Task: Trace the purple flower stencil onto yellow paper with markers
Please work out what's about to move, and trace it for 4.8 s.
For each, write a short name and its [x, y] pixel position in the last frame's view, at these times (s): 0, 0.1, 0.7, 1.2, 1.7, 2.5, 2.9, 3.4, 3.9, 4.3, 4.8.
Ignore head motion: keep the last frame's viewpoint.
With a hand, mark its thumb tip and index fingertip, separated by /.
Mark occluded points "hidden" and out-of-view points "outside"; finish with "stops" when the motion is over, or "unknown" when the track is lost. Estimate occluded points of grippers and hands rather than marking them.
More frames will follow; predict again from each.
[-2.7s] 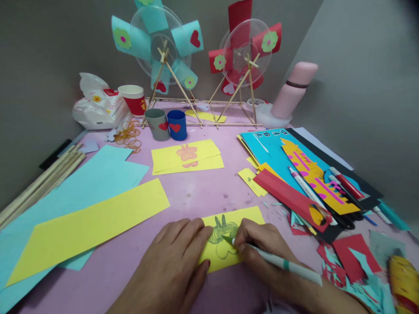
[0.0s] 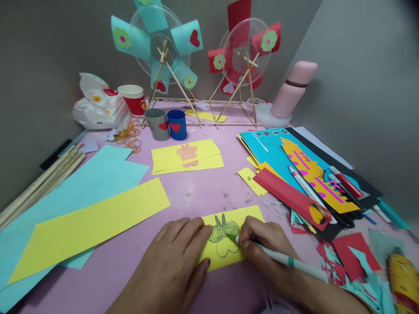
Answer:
white marker with green tip: [277, 256] [276, 256] [277, 261] [273, 265] [273, 265] [270, 265] [270, 265] [270, 268] [270, 269] [271, 269] [275, 266]
right hand: [250, 245]/[247, 253] [249, 246]/[246, 254] [245, 248]/[244, 252] [243, 253]/[242, 260] [242, 252]/[241, 259] [242, 253]/[240, 261] [242, 252]/[241, 258] [242, 257]/[242, 265] [244, 260]/[245, 269] [247, 263]/[248, 271] [249, 263]/[250, 272]

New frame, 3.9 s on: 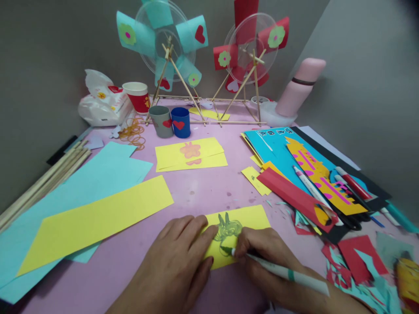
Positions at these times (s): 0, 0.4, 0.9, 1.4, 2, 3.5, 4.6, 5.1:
white marker with green tip: [274, 269] [276, 269] [280, 266] [283, 260] [284, 264] [285, 258] [294, 257] [295, 259]
left hand: [205, 254]/[219, 236] [205, 253]/[220, 236] [205, 253]/[219, 235] [205, 251]/[219, 235] [204, 252]/[220, 237] [202, 250]/[227, 235] stops
right hand: [248, 259]/[249, 268] [251, 262]/[252, 270] [253, 262]/[254, 271] [258, 257]/[259, 266] [253, 256]/[255, 264] [253, 245]/[253, 253] [262, 246]/[267, 258] [263, 251]/[270, 262]

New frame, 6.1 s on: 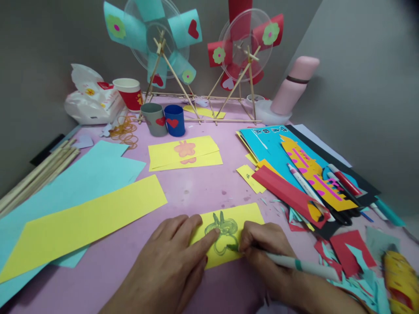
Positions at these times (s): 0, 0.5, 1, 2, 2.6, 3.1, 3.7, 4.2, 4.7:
white marker with green tip: [283, 261] [278, 258] [270, 261] [281, 256] [286, 255] [286, 258] [281, 261] [274, 262] [271, 264]
right hand: [249, 249]/[251, 260] [245, 246]/[246, 257] [242, 248]/[240, 259] [249, 242]/[251, 254] [256, 247]/[257, 258] [255, 251]/[261, 262] [248, 251]/[253, 263] [243, 248]/[242, 257] [242, 249]/[240, 261]

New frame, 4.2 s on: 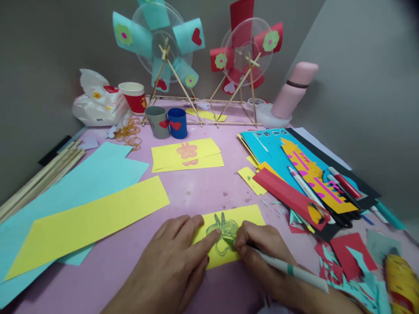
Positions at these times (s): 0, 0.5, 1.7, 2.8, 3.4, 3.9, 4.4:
right hand: [245, 248]/[243, 257] [243, 249]/[241, 261] [246, 263]/[247, 270] [249, 248]/[248, 256] [245, 249]/[242, 258] [244, 255]/[245, 265] [246, 259]/[248, 267]

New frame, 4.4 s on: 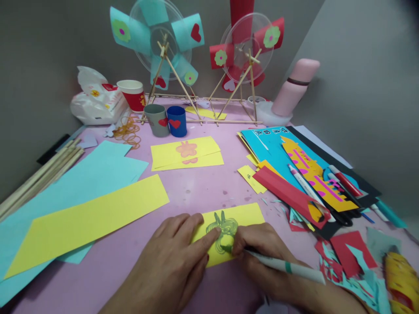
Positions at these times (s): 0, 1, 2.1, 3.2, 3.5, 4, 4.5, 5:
white marker with green tip: [272, 263] [275, 242] [275, 258] [280, 254] [282, 254] [286, 257] [282, 260] [283, 256]
right hand: [245, 257]/[247, 265] [243, 233]/[246, 231] [245, 244]/[245, 252] [248, 244]/[252, 250] [249, 246]/[252, 250] [252, 250]/[256, 257] [250, 251]/[253, 258] [249, 246]/[251, 252]

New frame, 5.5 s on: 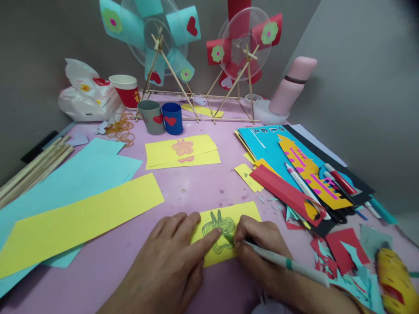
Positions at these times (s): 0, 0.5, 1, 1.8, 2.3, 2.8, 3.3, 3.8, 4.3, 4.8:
white marker with green tip: [275, 258] [282, 256] [278, 259] [275, 259] [272, 263] [270, 267] [272, 268] [276, 265] [283, 259] [276, 263]
right hand: [244, 245]/[247, 254] [247, 249]/[252, 256] [245, 251]/[251, 259] [242, 244]/[246, 253] [239, 248]/[243, 258] [240, 254]/[245, 264] [242, 263]/[247, 268] [245, 258]/[245, 264] [246, 246]/[251, 255] [243, 248]/[244, 256]

